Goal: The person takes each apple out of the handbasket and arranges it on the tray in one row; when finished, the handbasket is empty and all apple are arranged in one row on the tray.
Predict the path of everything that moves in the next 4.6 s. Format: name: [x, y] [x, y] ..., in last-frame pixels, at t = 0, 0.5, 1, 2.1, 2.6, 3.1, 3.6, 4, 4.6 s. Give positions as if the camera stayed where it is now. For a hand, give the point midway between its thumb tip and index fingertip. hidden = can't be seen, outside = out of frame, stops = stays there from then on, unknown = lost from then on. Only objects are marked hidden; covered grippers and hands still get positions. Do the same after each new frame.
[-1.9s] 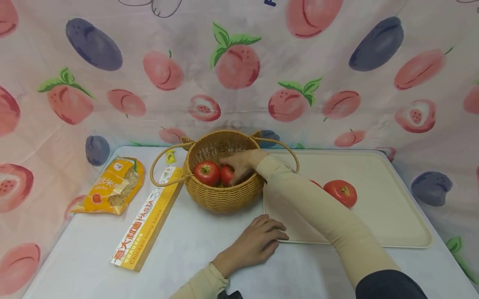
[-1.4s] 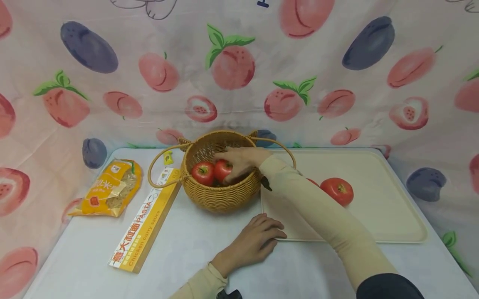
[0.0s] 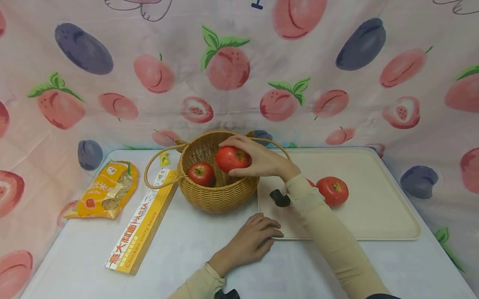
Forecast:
red apple: [233, 159] [238, 156] [251, 156] [281, 165] [293, 170] [303, 176] [315, 179] [324, 178] [339, 177]
right hand: [226, 160] [233, 156] [246, 154] [279, 162] [291, 167] [300, 172] [312, 174] [321, 172] [335, 169]

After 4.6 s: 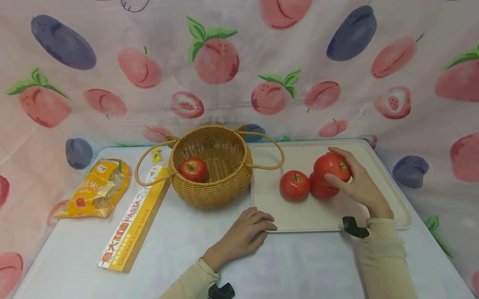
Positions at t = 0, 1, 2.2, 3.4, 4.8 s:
red apple: [332, 169] [347, 170] [356, 174] [352, 178] [351, 179]
right hand: [328, 162] [342, 162] [352, 166] [347, 171] [346, 165]

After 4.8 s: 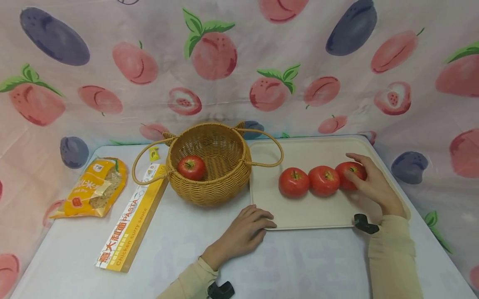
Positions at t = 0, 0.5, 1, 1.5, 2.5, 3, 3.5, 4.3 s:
right hand: [346, 162] [337, 159] [316, 159] [289, 160] [245, 155] [226, 159] [211, 165] [192, 177]

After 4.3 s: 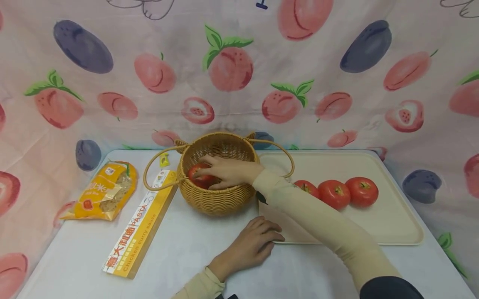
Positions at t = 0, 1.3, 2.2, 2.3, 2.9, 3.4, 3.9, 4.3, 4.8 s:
red apple: [201, 175] [210, 188] [207, 181] [209, 179] [215, 173] [224, 168] [231, 164] [237, 161] [249, 161]
right hand: [203, 184] [207, 188] [202, 183] [203, 182] [210, 176] [218, 171] [225, 167] [232, 164] [246, 165]

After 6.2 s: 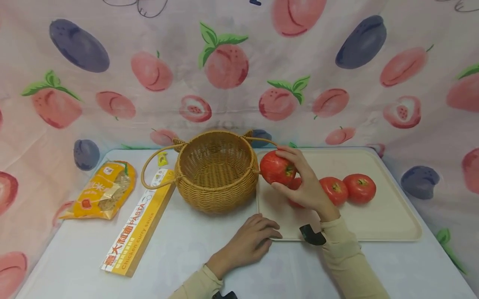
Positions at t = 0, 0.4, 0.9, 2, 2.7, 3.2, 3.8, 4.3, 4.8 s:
red apple: [278, 168] [290, 167] [300, 168] [335, 164] [358, 161] [372, 159] [384, 163] [395, 168] [393, 175]
right hand: [277, 169] [287, 167] [296, 166] [330, 159] [357, 153] [372, 153] [383, 156] [394, 159] [394, 164]

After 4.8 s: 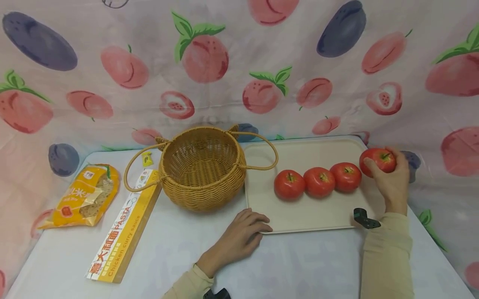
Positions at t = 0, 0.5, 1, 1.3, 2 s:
red apple: [377, 163] [376, 168] [373, 172] stops
right hand: [378, 152] [377, 157] [374, 162] stops

